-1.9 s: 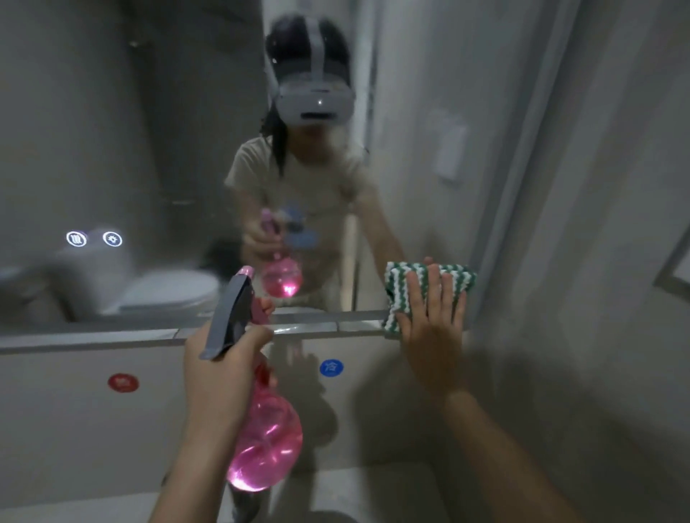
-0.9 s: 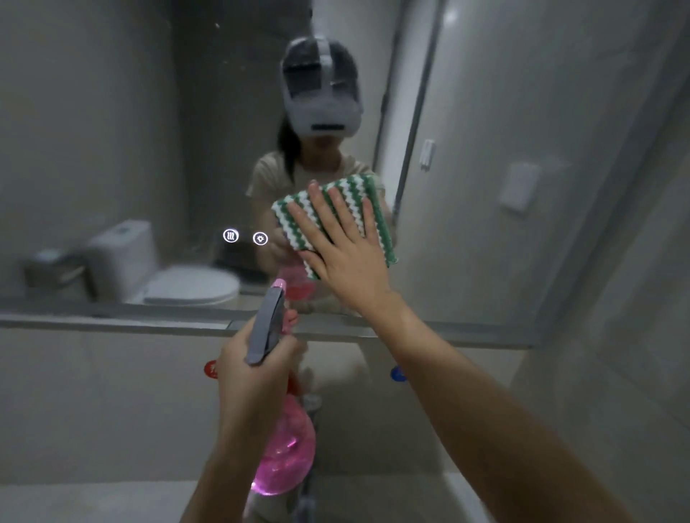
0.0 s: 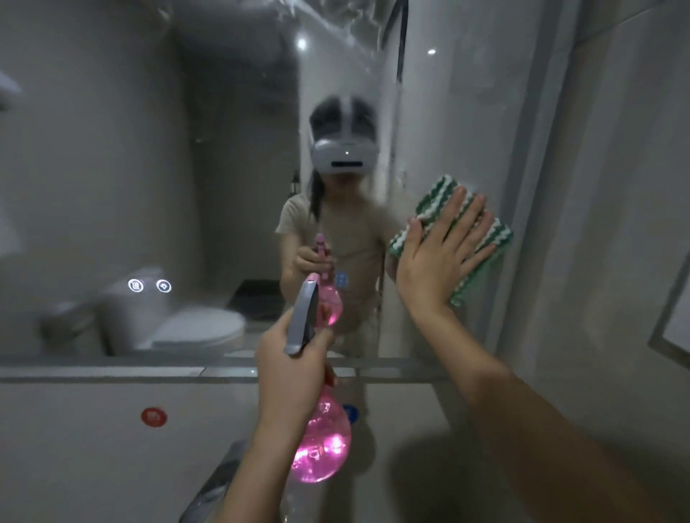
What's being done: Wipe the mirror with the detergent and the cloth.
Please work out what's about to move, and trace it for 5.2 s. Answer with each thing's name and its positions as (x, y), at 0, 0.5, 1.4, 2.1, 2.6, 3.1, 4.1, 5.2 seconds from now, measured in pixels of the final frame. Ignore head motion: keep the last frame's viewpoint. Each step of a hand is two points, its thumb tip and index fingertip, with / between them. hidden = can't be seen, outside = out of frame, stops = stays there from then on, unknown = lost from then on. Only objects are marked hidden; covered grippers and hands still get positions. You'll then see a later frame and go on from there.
pink spray bottle: (321, 415) (132, 372) (261, 321) (126, 248) (5, 184) (27, 193) outside outside
green and white striped cloth: (451, 237) (225, 201) (471, 202) (169, 45) outside (325, 1) outside outside
left hand: (329, 325)/(330, 333) (153, 286)/(156, 279) (290, 254)/(283, 249) unknown
right hand: (417, 214)/(459, 195) (194, 223)/(181, 179) (432, 211)/(441, 164) (121, 65)/(116, 9) outside outside outside outside

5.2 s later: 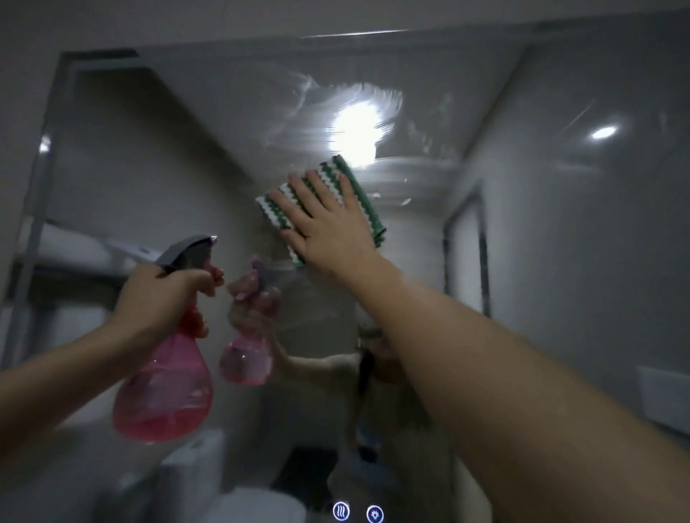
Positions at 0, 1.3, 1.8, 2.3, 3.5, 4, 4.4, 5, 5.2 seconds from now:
pink spray bottle: (170, 361) (163, 343) (259, 365) (184, 354) (301, 347) (290, 355) (517, 322) (496, 304) (366, 287)
green and white striped cloth: (321, 211) (330, 223) (476, 240) (307, 210) (399, 174) (396, 201) (610, 171) (659, 152) (492, 145)
left hand: (212, 287)/(223, 274) (204, 264)/(215, 248) (285, 284)/(297, 276) (211, 278)/(222, 265) (317, 269)/(330, 255) (310, 280)/(319, 263) (519, 241)/(545, 238) (522, 223)/(532, 215) (382, 214)/(396, 205)
right hand: (290, 231)/(289, 210) (292, 231)/(284, 191) (431, 241)/(433, 193) (266, 214)/(268, 170) (358, 176)/(354, 133) (357, 214)/(344, 174) (574, 175)/(567, 129) (615, 142)/(641, 101) (452, 138)/(463, 95)

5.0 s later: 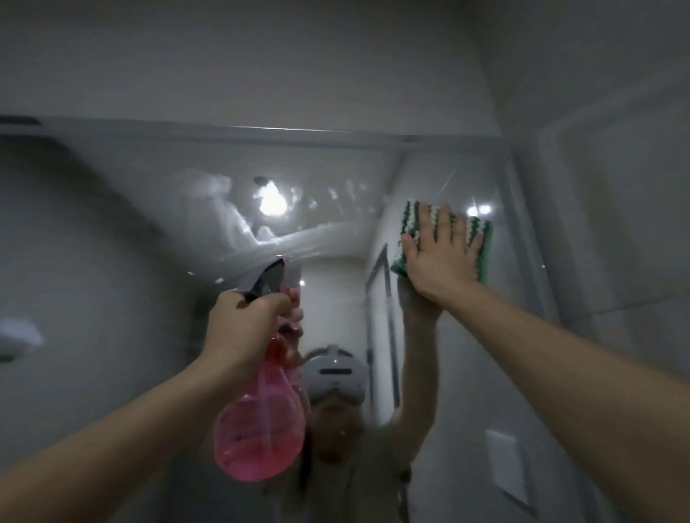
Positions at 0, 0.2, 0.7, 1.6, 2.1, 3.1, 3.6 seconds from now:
pink spray bottle: (264, 394) (128, 381) outside outside outside outside outside
green and white striped cloth: (443, 243) (312, 230) (161, 266) (268, 269) (192, 275) (130, 305) (296, 246)
left hand: (299, 309)/(305, 302) (167, 299)/(172, 292) (44, 322)/(63, 294) (45, 366)/(66, 352) outside/(10, 368) outside outside/(11, 393)
right hand: (409, 233)/(427, 201) (273, 223)/(286, 186) (114, 275)/(107, 238) (223, 256)/(238, 214) (143, 278)/(147, 232) (68, 304)/(87, 253) (260, 242)/(273, 199)

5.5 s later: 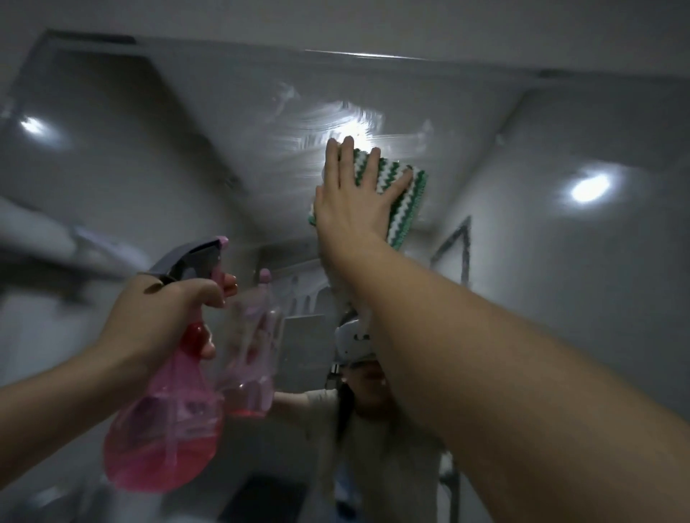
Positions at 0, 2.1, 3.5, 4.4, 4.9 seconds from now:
pink spray bottle: (172, 390) outside hidden outside outside
green and white striped cloth: (369, 198) (126, 513) outside outside outside
left hand: (230, 290)/(220, 280) outside outside outside outside
right hand: (321, 182)/(334, 132) outside outside outside outside

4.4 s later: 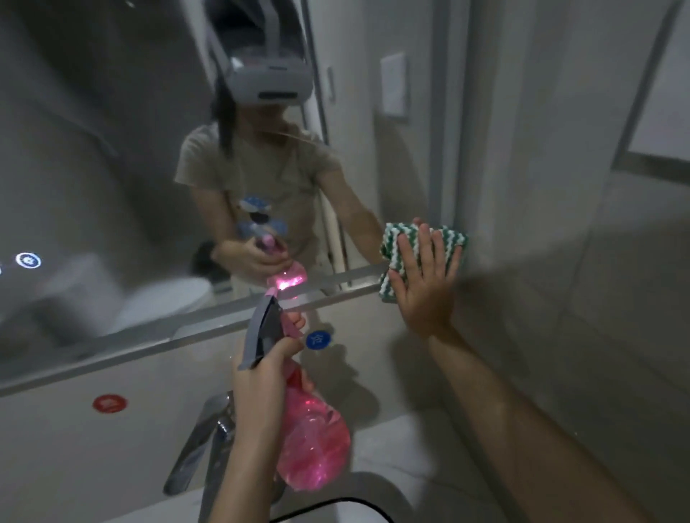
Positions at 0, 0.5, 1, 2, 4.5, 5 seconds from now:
pink spray bottle: (305, 415) (246, 418) (19, 483) outside outside outside
green and white striped cloth: (422, 259) (367, 188) (54, 151) outside outside outside
left hand: (300, 345)/(299, 330) (246, 349)/(247, 350) (7, 376)/outside outside outside unknown
right hand: (391, 261)/(401, 227) (339, 178)/(371, 142) outside outside outside unknown

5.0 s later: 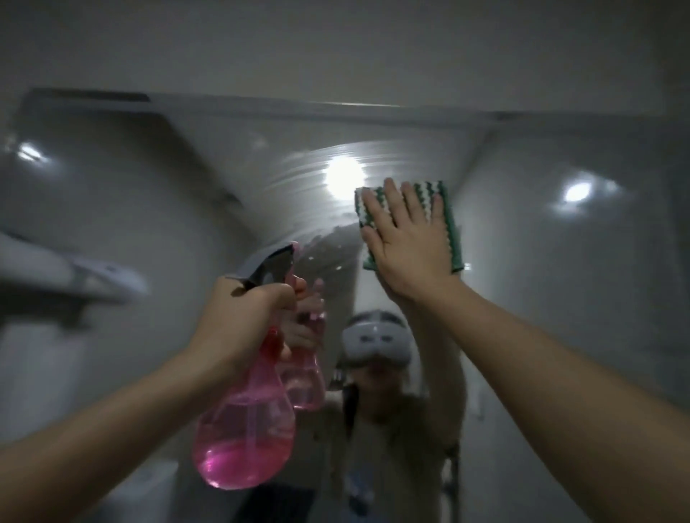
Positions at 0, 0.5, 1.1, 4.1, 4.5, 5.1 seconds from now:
pink spray bottle: (253, 394) (60, 476) (485, 495) hidden (572, 306) outside
green and white striped cloth: (409, 226) (239, 293) (628, 302) (684, 264) (652, 142) (502, 370)
left hand: (302, 295)/(280, 272) (129, 362)/(139, 340) (496, 394)/(512, 381) unknown
right hand: (367, 222)/(367, 183) (204, 314)/(207, 290) (591, 305)/(577, 264) (639, 253)/(642, 214) (619, 132)/(621, 101) (464, 371)/(456, 325)

